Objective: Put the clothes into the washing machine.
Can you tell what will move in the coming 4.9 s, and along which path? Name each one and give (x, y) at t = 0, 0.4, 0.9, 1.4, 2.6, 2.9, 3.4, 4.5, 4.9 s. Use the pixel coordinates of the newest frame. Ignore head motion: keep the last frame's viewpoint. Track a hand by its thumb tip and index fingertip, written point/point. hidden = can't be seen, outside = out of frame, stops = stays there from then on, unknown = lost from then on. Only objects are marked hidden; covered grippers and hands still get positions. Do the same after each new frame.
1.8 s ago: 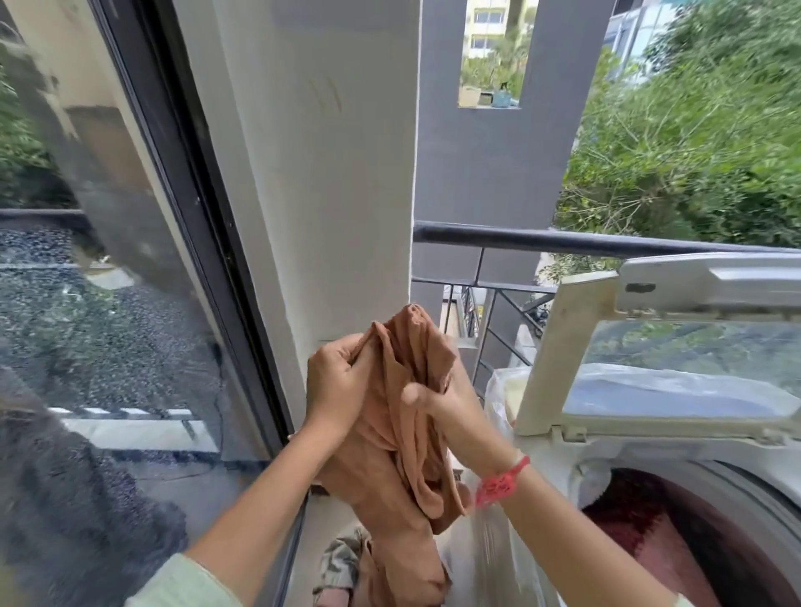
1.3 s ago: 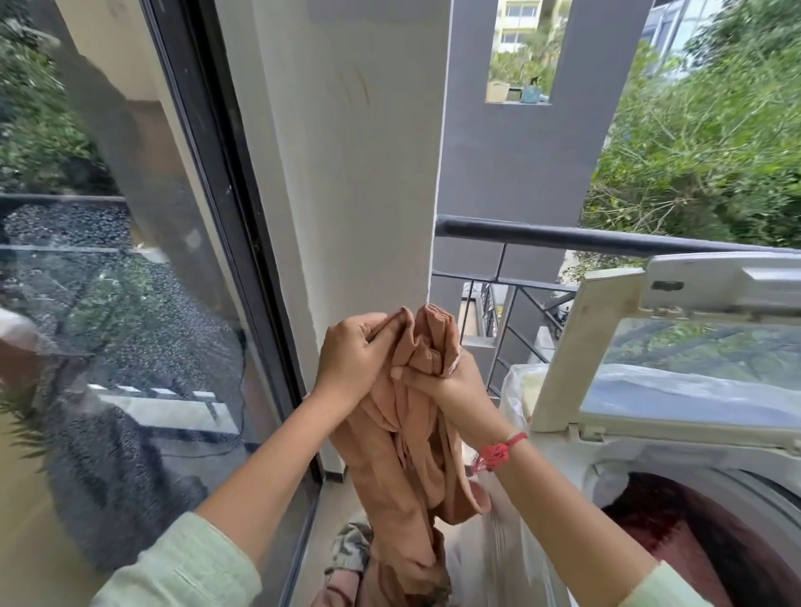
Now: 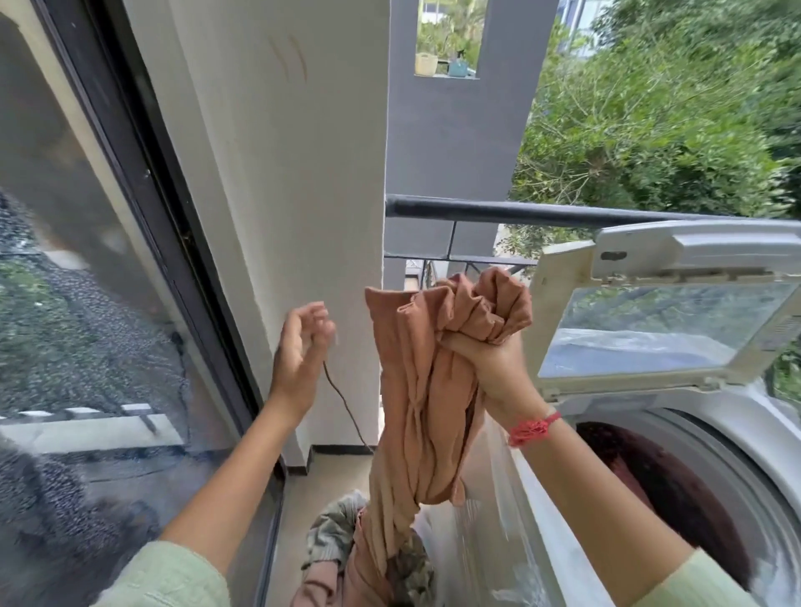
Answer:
peach-brown cloth: (423, 400) (636, 434) (710, 475) (555, 493) (566, 484) (534, 485) (493, 496) (508, 545) (539, 522)
left hand: (362, 346)/(344, 320) (577, 488)/(564, 434) (681, 451)/(682, 431) (491, 496)/(471, 437) (675, 510)/(649, 467) (473, 499)/(457, 444) (461, 513)/(461, 478) (487, 578)/(454, 503) (468, 519)/(470, 489)
right hand: (444, 339)/(459, 297) (759, 369)/(777, 359) outside (572, 501)/(566, 420) (719, 516)/(692, 488) (568, 477)/(549, 442) (520, 497)/(504, 464) (489, 498)/(477, 460) (571, 484)/(549, 469)

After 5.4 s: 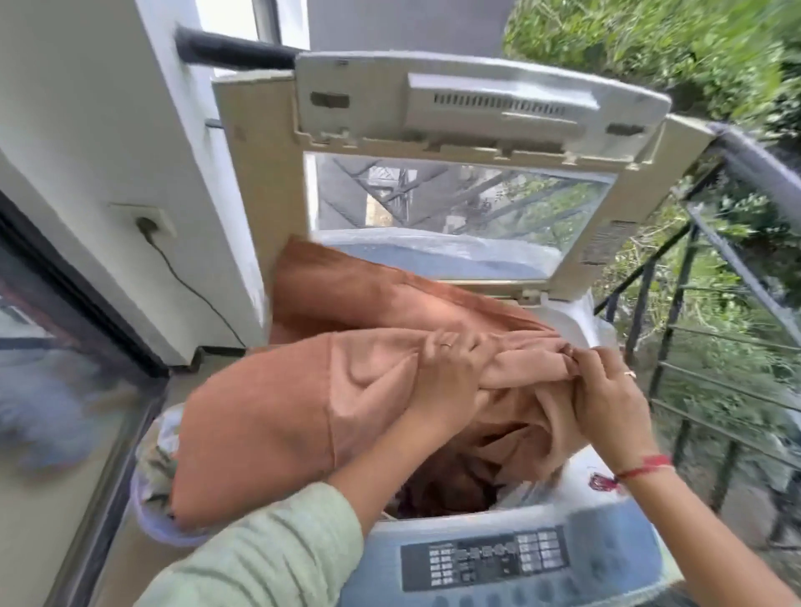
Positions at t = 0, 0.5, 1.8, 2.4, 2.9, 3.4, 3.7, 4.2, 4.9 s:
peach-brown cloth: (376, 382) (433, 448) (416, 456) (405, 460) (416, 450) stops
beige-grey patterned sheet: (152, 435) (152, 435) (152, 435) (152, 435) (152, 435) (152, 435) (152, 435) (152, 435) (199, 454)
left hand: (473, 397)/(487, 360) (433, 425)/(435, 396) (387, 473)/(390, 403) (398, 478)/(377, 426) (399, 453)/(383, 430) (279, 392)/(276, 345) outside/(2, 439) outside (132, 486)/(120, 469)
right hand: (562, 381)/(564, 369) (480, 429)/(476, 420) (460, 454)/(428, 415) (446, 439)/(413, 422) (451, 451)/(442, 422) (395, 421)/(391, 369) (107, 437)/(148, 365) (66, 447)/(86, 408) (221, 404)/(212, 392)

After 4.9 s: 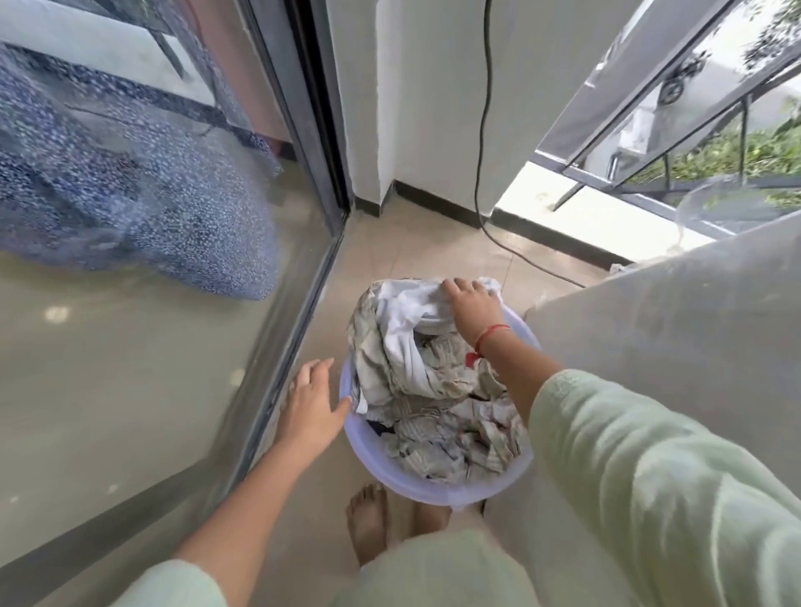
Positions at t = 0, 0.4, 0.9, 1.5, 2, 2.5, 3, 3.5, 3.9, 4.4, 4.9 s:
beige-grey patterned sheet: (432, 375) (465, 371) outside hidden hidden hidden (588, 427) (470, 377) (473, 406) (477, 428) (466, 443)
left hand: (346, 395)/(327, 359) (383, 384)/(345, 326) (714, 389)/(636, 317) unknown
right hand: (465, 305)/(451, 279) (558, 323)/(557, 308) unknown

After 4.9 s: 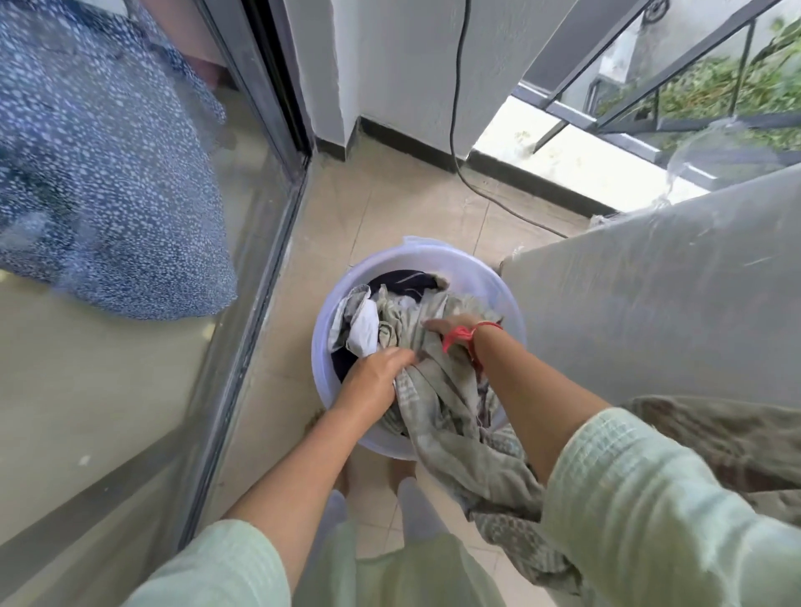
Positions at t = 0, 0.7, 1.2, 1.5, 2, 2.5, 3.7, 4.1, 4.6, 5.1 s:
beige-grey patterned sheet: (444, 400) (449, 364) (493, 341) (518, 345) (568, 352) (570, 346) (452, 357) hidden (599, 515) (450, 479)
left hand: (379, 371)/(416, 354) (365, 300)/(370, 293) (357, 319)/(348, 255) unknown
right hand: (431, 329)/(439, 343) (447, 359)/(442, 343) (569, 385)/(543, 368) unknown

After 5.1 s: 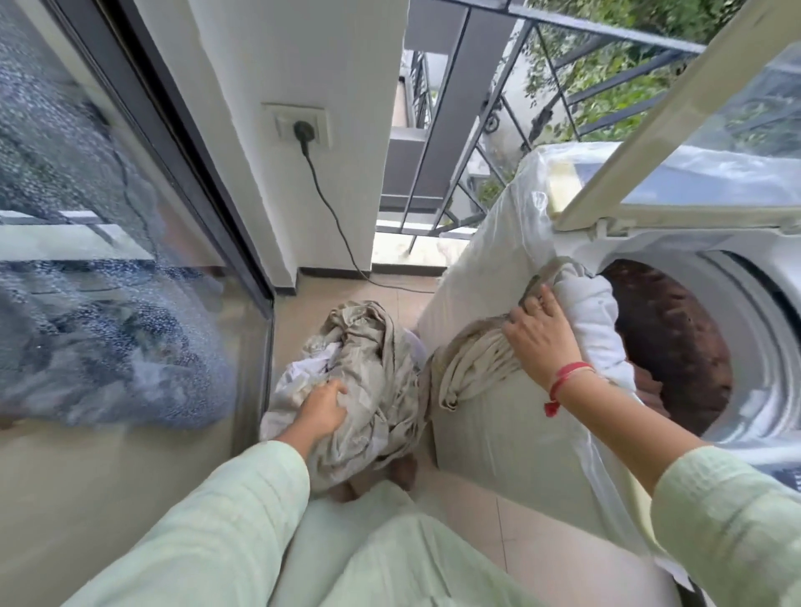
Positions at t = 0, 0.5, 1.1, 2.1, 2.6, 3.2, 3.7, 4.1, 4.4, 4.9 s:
beige-grey patterned sheet: (369, 388) (488, 351) (726, 273) (595, 325) (559, 345) (517, 375) (780, 316) (602, 350) (613, 392) (555, 372)
left hand: (339, 408)/(344, 395) (487, 378)/(466, 320) (783, 274)/outside (523, 341)/(566, 292) (708, 375)/(698, 336) (497, 400)/(460, 323) (712, 307)/(755, 264) (712, 358)/(697, 328) (505, 364)/(459, 310) (464, 378)/(457, 363)
right hand: (517, 331)/(508, 320) (602, 313)/(586, 293) outside (693, 327)/(684, 289) (740, 384)/(715, 363) (537, 343)/(520, 320) outside (732, 355)/(714, 335) (584, 372)/(566, 303) (538, 350)/(526, 351)

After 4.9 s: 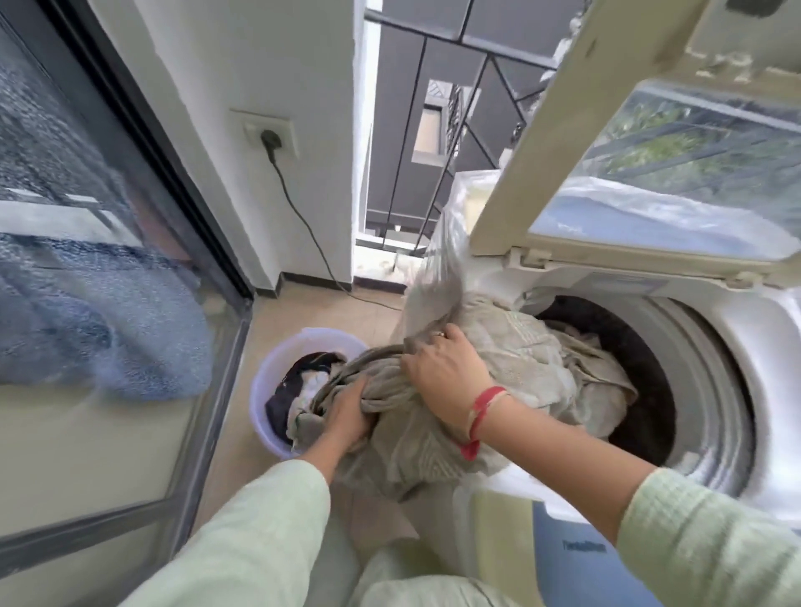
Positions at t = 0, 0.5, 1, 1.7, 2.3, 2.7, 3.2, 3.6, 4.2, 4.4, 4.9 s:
beige-grey patterned sheet: (451, 394) (685, 297) (540, 340) (524, 338) (558, 370) (556, 381) (470, 353) (469, 362) (530, 349) (560, 357) (527, 344)
left hand: (371, 390)/(372, 375) (702, 294)/(725, 264) (468, 360)/(455, 263) (448, 339)/(457, 316) (613, 434)/(593, 399) (389, 369)/(364, 335) (395, 400)/(372, 351) (384, 354)/(386, 338) (629, 397)/(608, 363) (466, 328)/(465, 282) (387, 415)/(361, 346)
right hand: (417, 366)/(410, 366) outside (582, 371)/(590, 305) (595, 361)/(579, 322) (671, 420)/(650, 391) (539, 331)/(525, 297) (408, 364)/(406, 341) (478, 338)/(456, 322) (655, 405)/(639, 385) (569, 333)/(564, 289) (434, 346)/(431, 341)

